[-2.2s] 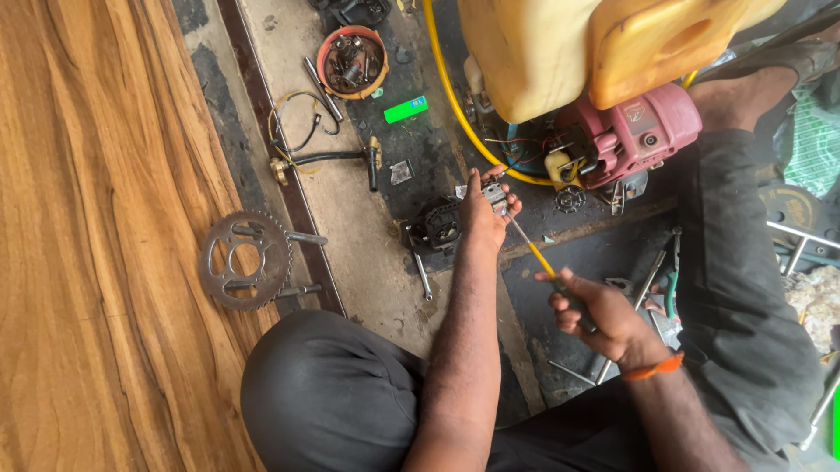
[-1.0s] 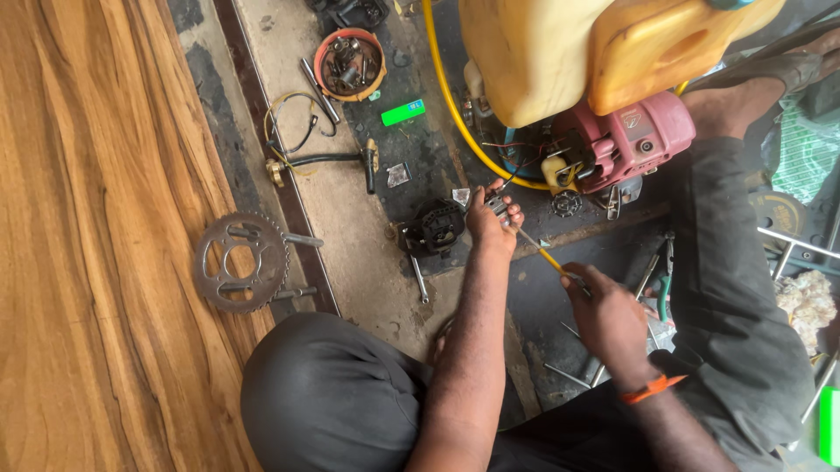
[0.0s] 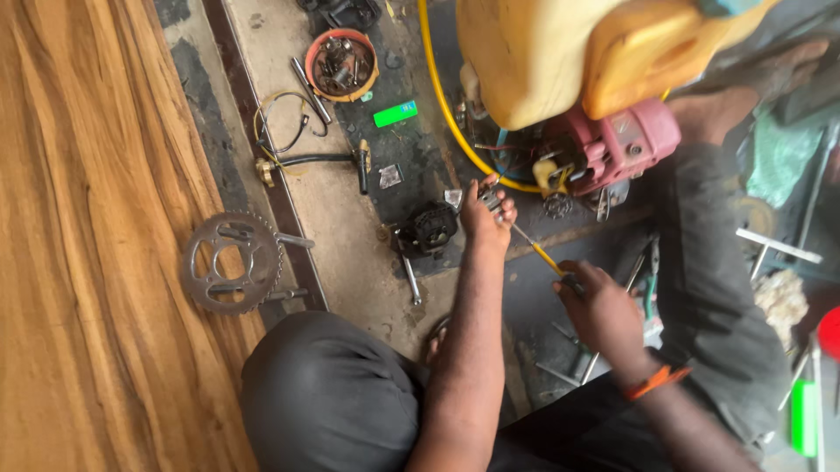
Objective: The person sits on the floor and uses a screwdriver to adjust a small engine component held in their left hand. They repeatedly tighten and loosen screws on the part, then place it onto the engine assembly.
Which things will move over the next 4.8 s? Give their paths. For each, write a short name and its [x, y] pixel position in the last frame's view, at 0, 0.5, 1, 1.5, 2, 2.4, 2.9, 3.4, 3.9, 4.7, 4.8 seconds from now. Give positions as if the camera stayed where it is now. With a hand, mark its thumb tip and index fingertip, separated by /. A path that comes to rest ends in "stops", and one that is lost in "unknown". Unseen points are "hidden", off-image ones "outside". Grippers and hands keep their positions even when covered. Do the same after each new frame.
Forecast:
small metal carburetor: [491, 199] [495, 191] [506, 196] [506, 195] [510, 195] [507, 197] [504, 198] stops
left hand: [474, 177]/[492, 174] [479, 175]/[491, 169] [478, 177]/[510, 170] [482, 182]/[511, 170] [486, 177]/[513, 169] [486, 175]/[511, 171] [484, 177]/[508, 173] stops
right hand: [548, 283]/[549, 264] [552, 269]/[549, 261] [560, 292]/[562, 277] [547, 295]/[558, 267] [559, 291]/[569, 277] [568, 289]/[561, 284] [573, 278]/[556, 284] [569, 280]/[557, 291] [561, 282]/[546, 292] stops

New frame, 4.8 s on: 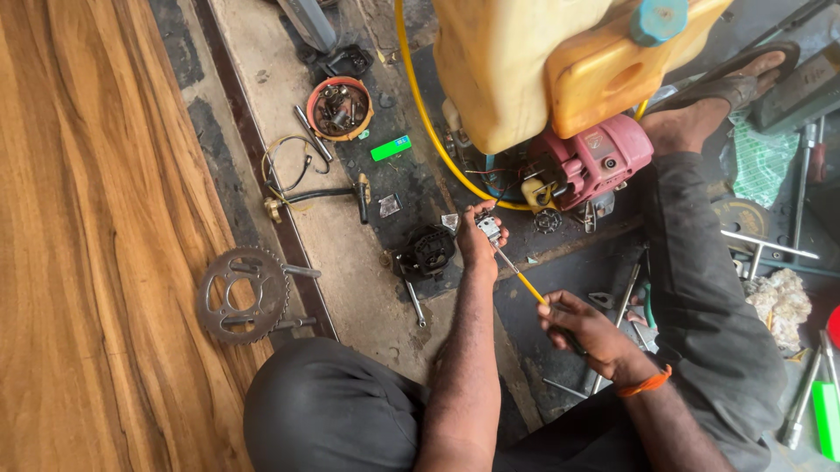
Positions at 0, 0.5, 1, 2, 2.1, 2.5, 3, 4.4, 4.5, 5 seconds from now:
small metal carburetor: [488, 227] [491, 225] [490, 228] [490, 225] [489, 222] [497, 217] [503, 220] [523, 230] [525, 233] [504, 222]
screwdriver with yellow shaft and dark green handle: [530, 287] [532, 288] [532, 288] [531, 288] [530, 284] [528, 279] [539, 275] [541, 227] [532, 224] [506, 225]
left hand: [473, 209]/[492, 203] [470, 209]/[491, 202] [473, 210]/[492, 203] [470, 206]/[491, 200] [470, 207]/[491, 201] [483, 209]/[499, 204] [486, 207]/[501, 199] [510, 198]/[529, 203] [520, 204]/[536, 213] [521, 203]/[514, 224]
right hand: [548, 302]/[544, 310] [554, 296]/[533, 310] [550, 302]/[541, 310] [550, 298]/[532, 308] [545, 304]/[540, 303] [542, 296]/[528, 297] [549, 308]/[555, 283] [549, 247]/[542, 248] [534, 239]/[532, 245] [572, 283]/[575, 258]

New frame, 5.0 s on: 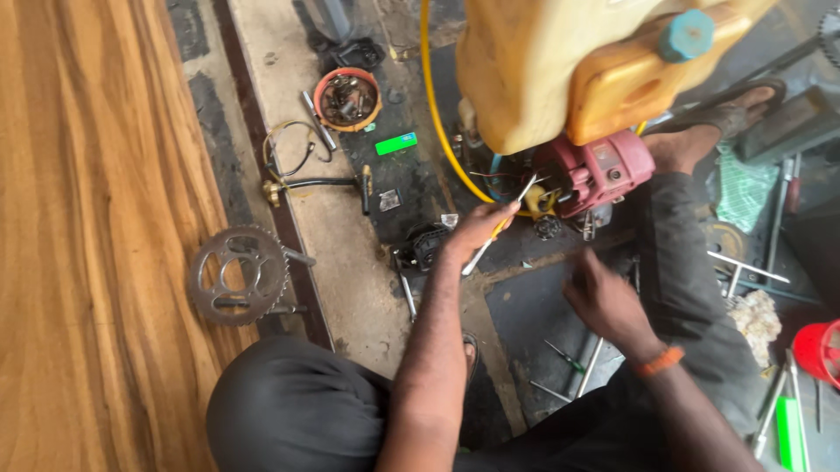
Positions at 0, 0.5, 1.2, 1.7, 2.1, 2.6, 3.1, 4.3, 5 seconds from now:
small metal carburetor: [499, 223] [481, 212] [502, 213] [503, 217] [511, 219] [510, 229] [478, 213] [479, 215] [484, 208]
screwdriver with yellow shaft and dark green handle: [500, 227] [515, 238] [511, 218] [514, 223] [517, 223] [517, 219] [535, 278] [520, 275] [515, 278]
left hand: [516, 206]/[508, 226] [465, 172]/[499, 206] [493, 187]/[509, 207] [494, 190]/[510, 211] [502, 193]/[517, 215] [493, 198]/[516, 212] [458, 189]/[475, 192] [465, 190]/[474, 196] [474, 186]/[482, 189]
right hand: [563, 285]/[567, 261] [549, 247]/[549, 238] [559, 289]/[555, 272] [544, 277]/[553, 252] [535, 264]/[545, 240] [532, 241]/[525, 241] [540, 308]/[549, 290] [528, 307]/[535, 286] [525, 301]/[516, 290]

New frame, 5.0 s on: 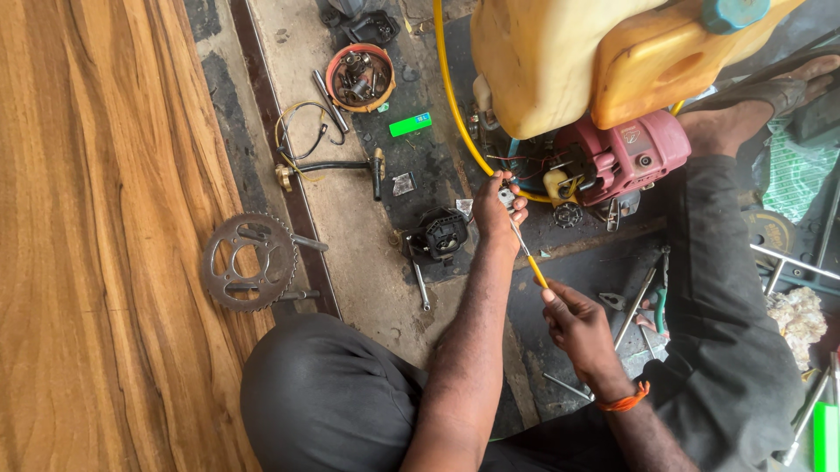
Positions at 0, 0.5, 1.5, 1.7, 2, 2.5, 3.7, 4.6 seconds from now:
small metal carburetor: [507, 195] [500, 198] [501, 195] [498, 194] [501, 196] [501, 197] [484, 203] [488, 207]
left hand: [497, 173]/[505, 176] [479, 170]/[497, 175] [477, 169]/[499, 173] [475, 169]/[497, 174] [477, 169]/[498, 174] [476, 171]/[500, 174] [467, 176]/[486, 179] [471, 184]/[490, 183]
right hand: [547, 294]/[538, 282] [551, 303]/[558, 290] [551, 297]/[549, 287] [549, 296]/[548, 286] [547, 297]/[552, 284] [546, 298]/[555, 280] [555, 295]/[560, 273] [550, 292]/[534, 291]

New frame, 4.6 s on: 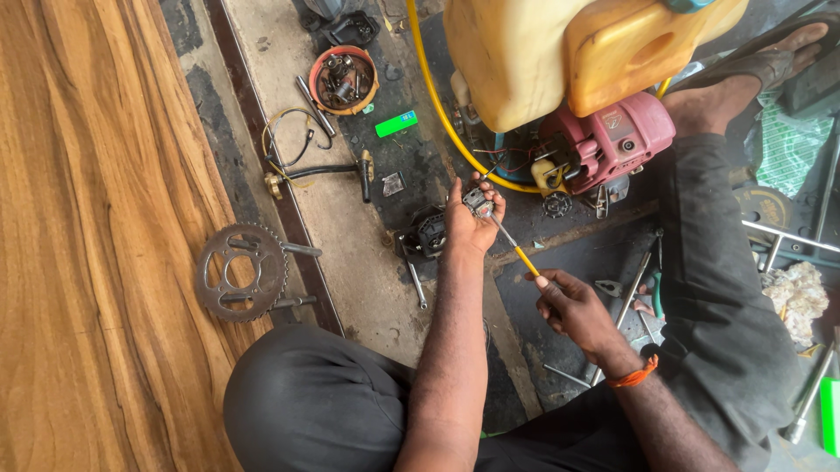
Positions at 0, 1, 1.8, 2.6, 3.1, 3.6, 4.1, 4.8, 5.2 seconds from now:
left hand: [457, 178]/[476, 177] [459, 176]/[476, 177] [471, 179]/[478, 178] [468, 182]/[477, 179] [468, 183]/[477, 180] [476, 181]/[485, 178] [468, 180]/[479, 180] stops
right hand: [540, 282]/[525, 282] [537, 286]/[544, 271] [529, 288]/[536, 269] [536, 287]/[542, 270] [537, 288]/[543, 271] [538, 286]/[517, 286] [543, 289]/[548, 275] [543, 285]/[552, 259] [544, 287]/[553, 262]

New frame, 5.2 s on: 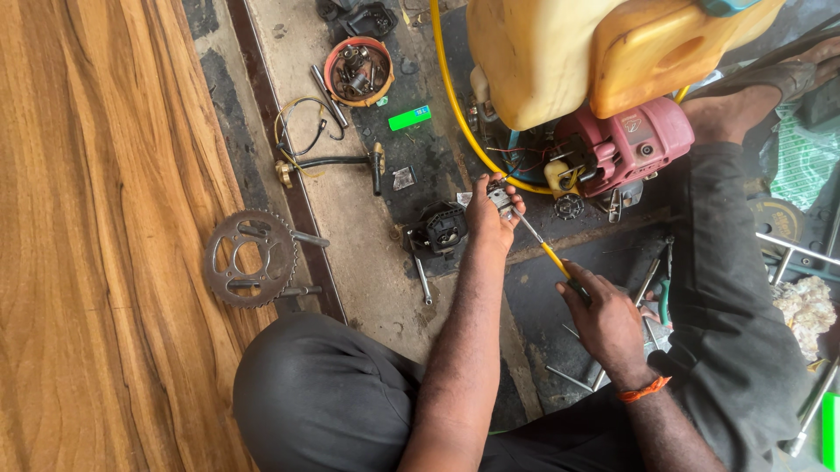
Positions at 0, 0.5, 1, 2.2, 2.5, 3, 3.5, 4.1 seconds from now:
small metal carburetor: [500, 198] [499, 196] [498, 195] [501, 196] [504, 192] [501, 200] [528, 193] [545, 184]
screwdriver with yellow shaft and dark green handle: [555, 260] [552, 257] [548, 257] [545, 259] [545, 261] [549, 274] [529, 293] [544, 289]
left hand: [484, 174]/[498, 177] [485, 174]/[498, 177] [483, 175]/[498, 177] [491, 180]/[500, 177] [492, 176]/[502, 173] [493, 176]/[501, 171] [528, 175]/[532, 167] [541, 165]/[543, 155]
right hand: [557, 290]/[567, 266] [556, 289]/[567, 263] [553, 289]/[563, 264] [548, 287]/[558, 260] [554, 285]/[538, 271] [556, 300]/[551, 299] [540, 309]/[545, 299] [536, 294]/[542, 280]

